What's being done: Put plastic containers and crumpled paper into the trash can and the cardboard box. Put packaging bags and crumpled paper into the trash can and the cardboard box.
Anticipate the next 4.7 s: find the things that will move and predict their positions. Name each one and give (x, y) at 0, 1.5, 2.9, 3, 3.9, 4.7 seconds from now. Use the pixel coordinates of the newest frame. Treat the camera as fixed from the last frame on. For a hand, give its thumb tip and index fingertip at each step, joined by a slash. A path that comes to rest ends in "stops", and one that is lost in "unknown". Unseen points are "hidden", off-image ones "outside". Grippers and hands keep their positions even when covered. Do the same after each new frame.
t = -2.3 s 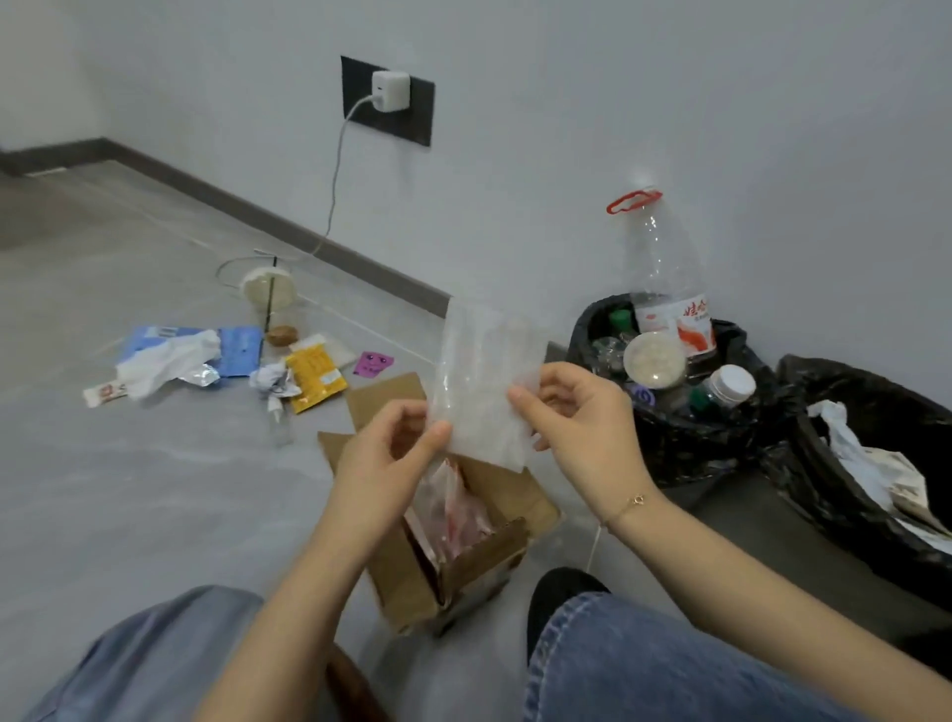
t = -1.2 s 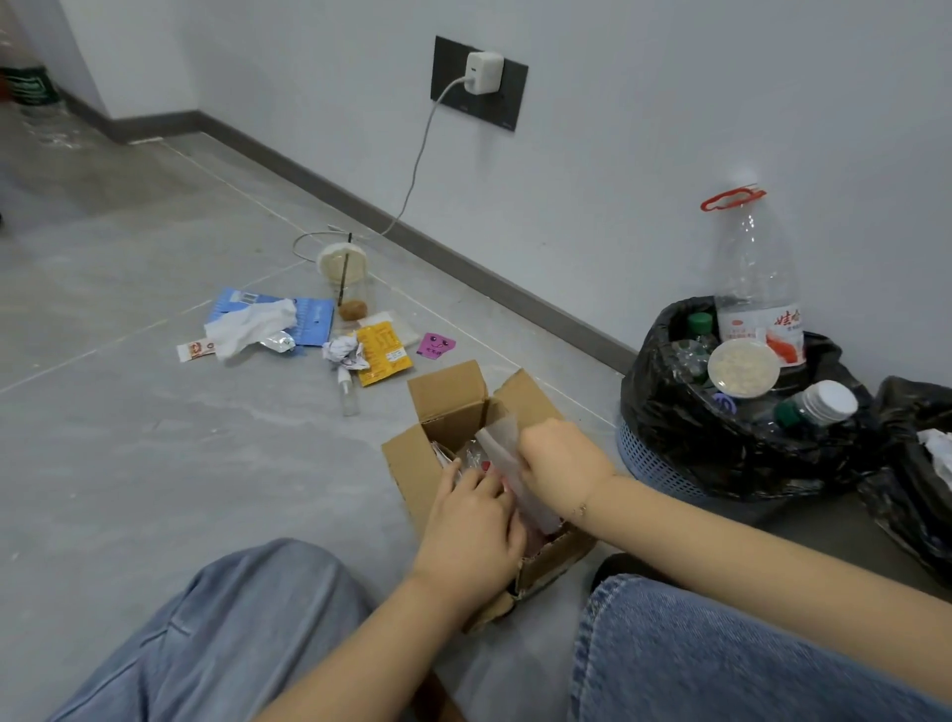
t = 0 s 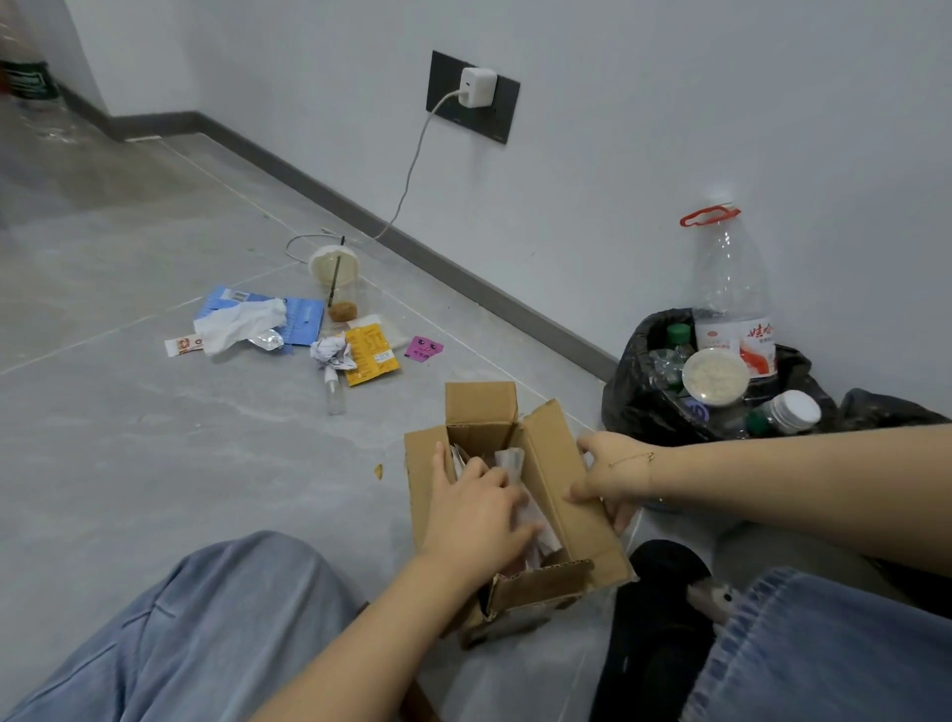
open cardboard box: (513, 514) (473, 527) stops
frosted plastic bag: (528, 506) (480, 534) stops
small clear bottle with white cap: (333, 390) (338, 373) (454, 341) (432, 360) (802, 363) hidden
clear wrapper scrap with yellow strip: hidden (502, 401) (549, 404) (518, 458) (929, 419) hidden
left hand: (546, 505)/(527, 486) (352, 395)/(318, 374) (423, 355)/(425, 346) (403, 378)/(400, 370) (751, 369)/(742, 346) (684, 383)/(693, 366)
right hand: (564, 493)/(571, 455) (507, 407)/(512, 412) (559, 421)/(548, 417) (531, 475)/(520, 469) (949, 435)/outside (828, 410)/(819, 414)

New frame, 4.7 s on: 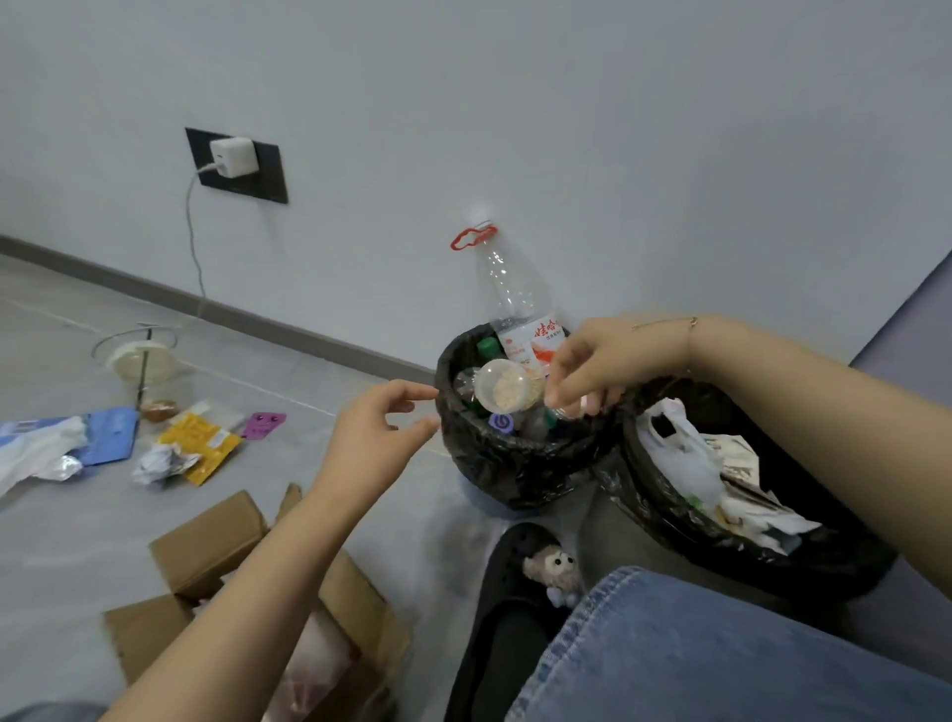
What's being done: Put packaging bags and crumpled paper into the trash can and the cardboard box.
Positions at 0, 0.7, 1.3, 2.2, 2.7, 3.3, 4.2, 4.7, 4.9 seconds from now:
crumpled paper ball: (164, 463) (164, 463) (157, 466) (290, 406) (713, 427) (737, 452) hidden hidden hidden
yellow packet: (201, 445) (201, 445) (192, 442) (406, 363) (748, 308) (429, 435) (301, 585) (337, 580) (345, 569)
left hand: (437, 410)/(441, 391) (150, 504)/(140, 485) (173, 471)/(152, 457) (322, 409)/(322, 395) (696, 418)/(658, 370) (337, 523)/(357, 503) (245, 688)/(258, 644) (251, 667)/(273, 617) (261, 652)/(282, 596)
right hand: (551, 403)/(556, 406) (204, 450)/(209, 448) (208, 449)/(222, 445) (432, 353)/(430, 331) (798, 320)/(804, 299) (474, 429)/(474, 411) (295, 602)/(315, 595) (310, 585)/(319, 595) (305, 588)/(315, 592)

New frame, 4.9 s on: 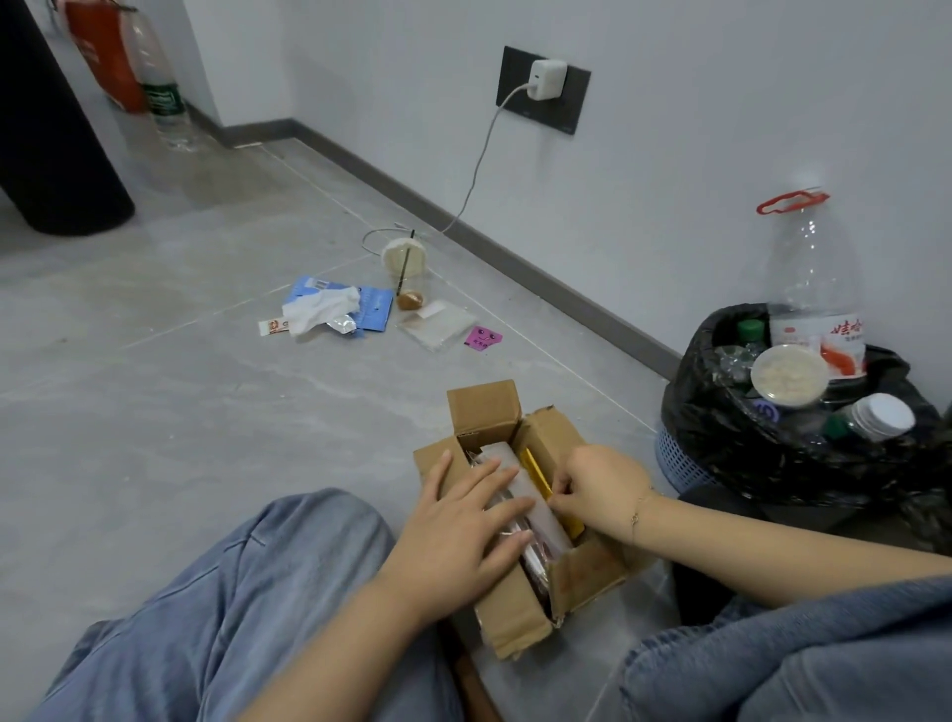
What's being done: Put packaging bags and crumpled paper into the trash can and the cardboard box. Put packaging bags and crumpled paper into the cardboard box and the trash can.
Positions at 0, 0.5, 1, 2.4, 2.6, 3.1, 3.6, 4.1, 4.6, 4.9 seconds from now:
open cardboard box: (528, 514) (519, 511) (501, 429) (483, 388) stops
yellow packet: (549, 490) (512, 408) stops
clear square plastic bag: (439, 323) (439, 323) (439, 323) (444, 329) (447, 337) (449, 332) (452, 331) (455, 307) (434, 330) (456, 334)
small pink sachet: (482, 338) (482, 338) (482, 338) (474, 339) (481, 350) (488, 326) (490, 316) (467, 291) (447, 312) (465, 313)
white tissue: (320, 310) (320, 310) (320, 310) (320, 310) (320, 310) (320, 310) (320, 310) (320, 310) (358, 323) (391, 370)
blue snack bag: (354, 304) (354, 304) (354, 304) (354, 304) (354, 304) (354, 304) (354, 304) (354, 304) (362, 313) (378, 355)
white and red stick wrapper: (275, 326) (275, 326) (275, 326) (275, 326) (275, 326) (275, 326) (275, 326) (275, 326) (290, 344) (316, 371)
silver foil wrapper piece: (342, 325) (342, 325) (342, 325) (342, 325) (342, 325) (342, 325) (342, 325) (352, 341) (361, 359) (408, 396)
left hand: (531, 527)/(536, 489) (535, 489)/(529, 465) (534, 416)/(519, 401) (444, 335)/(414, 309) (446, 342)/(411, 320) (452, 342)/(430, 329) (449, 321)/(434, 323) (370, 286)/(368, 281) (367, 339)/(355, 313) (379, 381)/(380, 366)
right hand: (545, 491)/(550, 498) (602, 464)/(604, 434) (543, 400)/(562, 409) (477, 339)/(488, 324) (488, 347)/(493, 346) (486, 333)/(493, 332) (489, 314)/(491, 312) (464, 298)/(465, 292) (443, 319)/(444, 314) (463, 318)/(464, 318)

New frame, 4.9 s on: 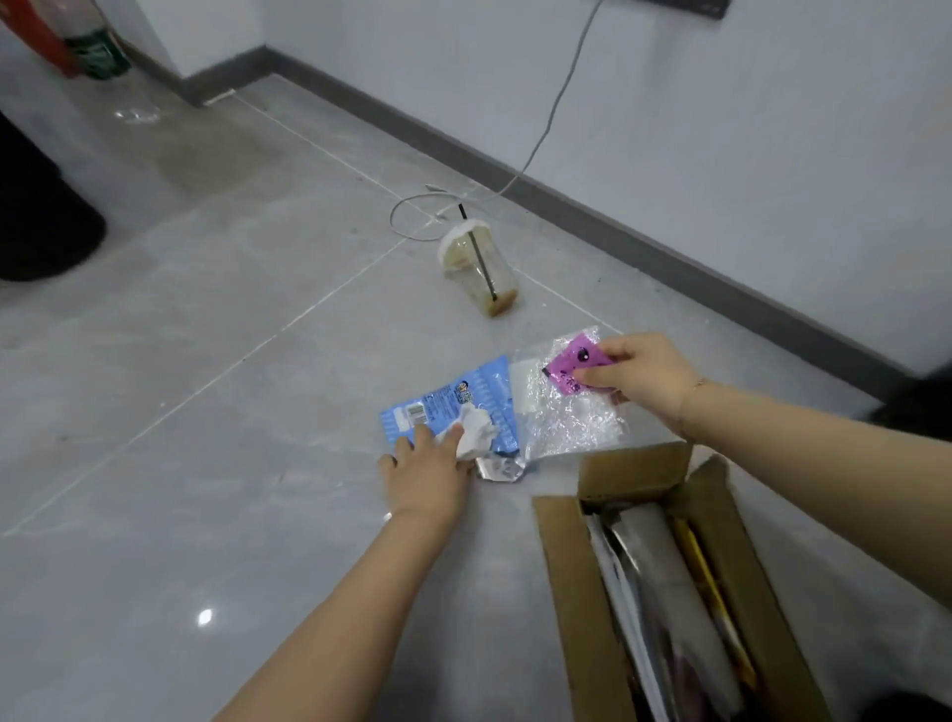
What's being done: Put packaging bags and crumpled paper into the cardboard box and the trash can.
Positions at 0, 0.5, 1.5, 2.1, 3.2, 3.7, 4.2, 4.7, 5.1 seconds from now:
clear square plastic bag: (567, 396) (783, 524) (714, 689) (648, 680) (713, 673) (692, 683) outside stops
small pink sachet: (577, 363) (825, 452) (687, 583) (628, 589) hidden hidden hidden hidden hidden
white tissue: (472, 432) (497, 466) (607, 553) (580, 549) (613, 564) (609, 562) (558, 569) (489, 534) (460, 521)
blue snack bag: (451, 411) (480, 463) stops
white and red stick wrapper: (361, 446) (478, 639) stops
silver foil wrapper piece: (501, 467) (523, 513) stops
left hand: (461, 453)/(455, 423) (500, 472)/(492, 451) (628, 626)/(645, 619) (601, 633)/(612, 549) (626, 607)/(634, 544) (621, 584)/(632, 554) (575, 541)/(587, 535) (486, 489)/(492, 480) (462, 500)/(475, 496)
right hand: (577, 376)/(575, 369) (787, 439)/(766, 411) (686, 555)/(681, 571) (630, 556)/(612, 556) (681, 568)/(681, 530) (653, 631)/(678, 620) (666, 489)/(642, 487) (546, 498)/(545, 483) (773, 487)/(785, 480)

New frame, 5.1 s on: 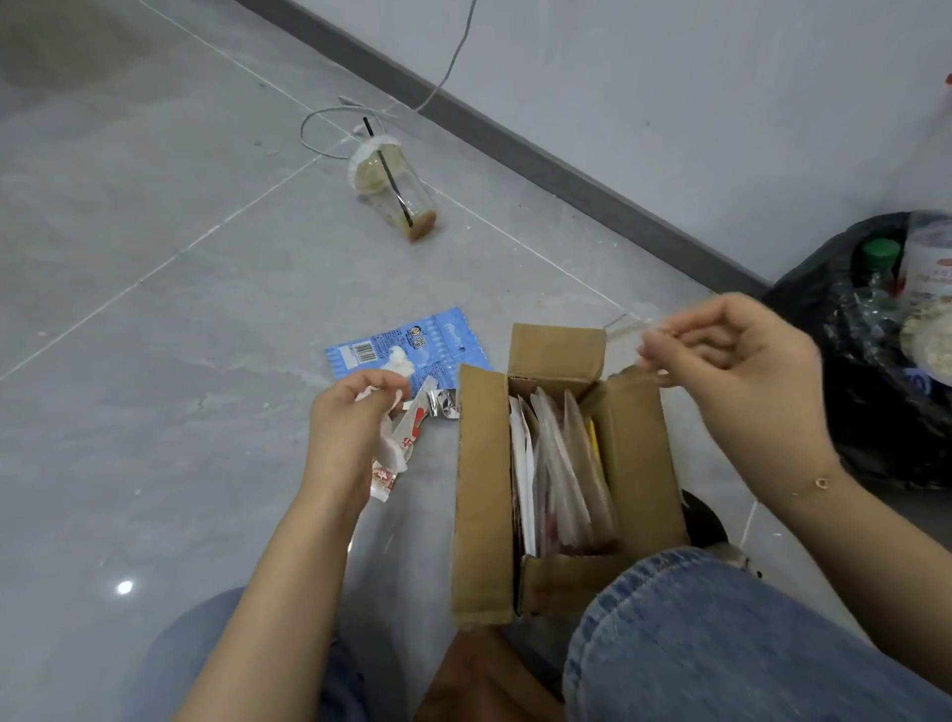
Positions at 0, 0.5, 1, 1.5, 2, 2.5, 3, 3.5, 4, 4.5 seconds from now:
open cardboard box: (562, 476) (562, 476) (562, 476) (562, 476) (577, 468) (593, 380) (593, 410) stops
white tissue: (390, 409) (381, 401) (409, 383) (438, 364) (463, 396) (419, 378) (349, 350) (221, 297) (534, 403) hidden
blue snack bag: (408, 354) (408, 354) (408, 354) (408, 354) (404, 379) (375, 347) (354, 315) (366, 349) (687, 242) (653, 316)
white and red stick wrapper: (405, 439) (417, 417) (416, 440) (445, 414) (473, 389) (381, 396) (330, 405) (257, 376) (513, 373) (579, 410)
silver foil wrapper piece: (443, 403) (443, 403) (443, 403) (452, 403) (474, 419) (409, 327) (391, 290) (236, 259) (651, 82) (594, 225)
left hand: (391, 393)/(403, 384) (408, 441)/(394, 413) (409, 418)/(399, 425) (432, 402)/(453, 385) (472, 420)/(471, 419) (389, 340)/(374, 327) (359, 313)/(363, 308) (282, 276)/(289, 262) (583, 259)/(589, 305) (647, 305)/(647, 312)
right hand: (647, 338)/(656, 331) (616, 483)/(618, 489) (600, 455)/(592, 457) (620, 476)/(612, 481) (630, 406)/(664, 343) (636, 325)/(664, 272) (495, 383)/(497, 239) (438, 289)/(453, 275) (710, 223)/(687, 211) (669, 320)/(681, 281)

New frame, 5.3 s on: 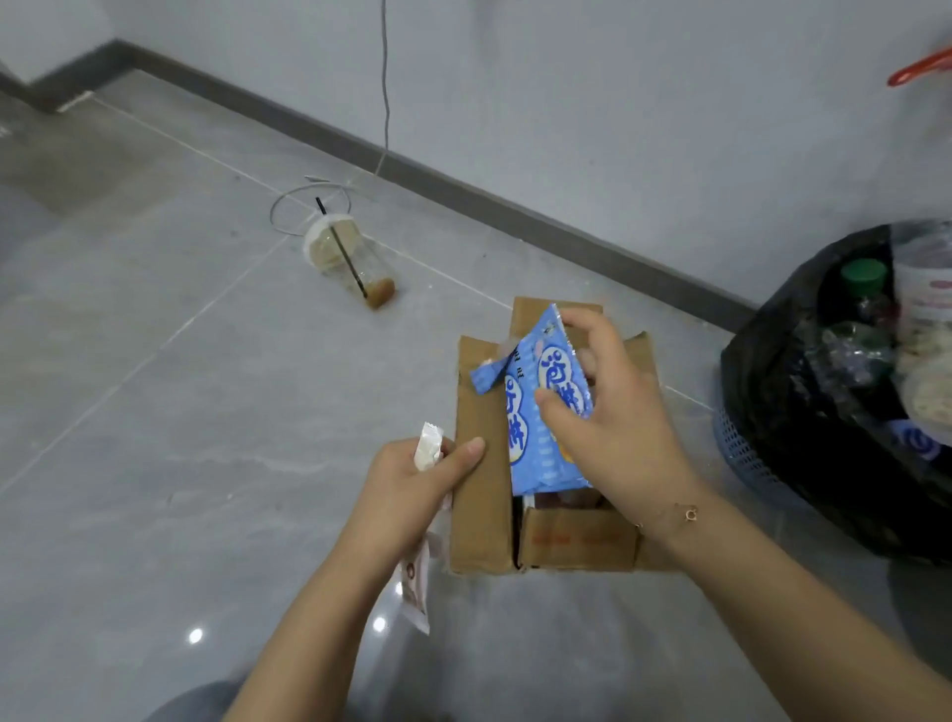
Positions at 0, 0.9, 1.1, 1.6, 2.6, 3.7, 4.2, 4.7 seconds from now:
open cardboard box: (558, 447) (562, 511) (565, 512) (602, 521) (522, 558) (567, 517) (579, 519) (583, 511)
white tissue: hidden hidden hidden hidden (497, 538) (457, 554) (471, 561) (485, 548)
blue snack bag: (543, 405) (590, 435) (607, 453) (600, 476) (529, 594) stops
white and red stick wrapper: (421, 529) (475, 592) (482, 599) (501, 613) (482, 622) (551, 459) (564, 468) (573, 488)
silver foil wrapper piece: (491, 372) (542, 370) (561, 374) (569, 381) hidden hidden hidden hidden
left hand: (478, 438)/(465, 477) (530, 491)/(509, 533) (533, 495)/(508, 544) (555, 511)/(521, 568) (407, 427)/(453, 437) (501, 530)/(514, 538) (513, 532)/(523, 529) (525, 521)/(536, 514)
right hand: (542, 389)/(544, 321) (605, 424)/(616, 371) (622, 436)/(647, 400) (600, 467)/(610, 425) (581, 578)/(566, 540) (575, 499)/(544, 440) (606, 523)/(593, 527) (640, 522)/(613, 512)

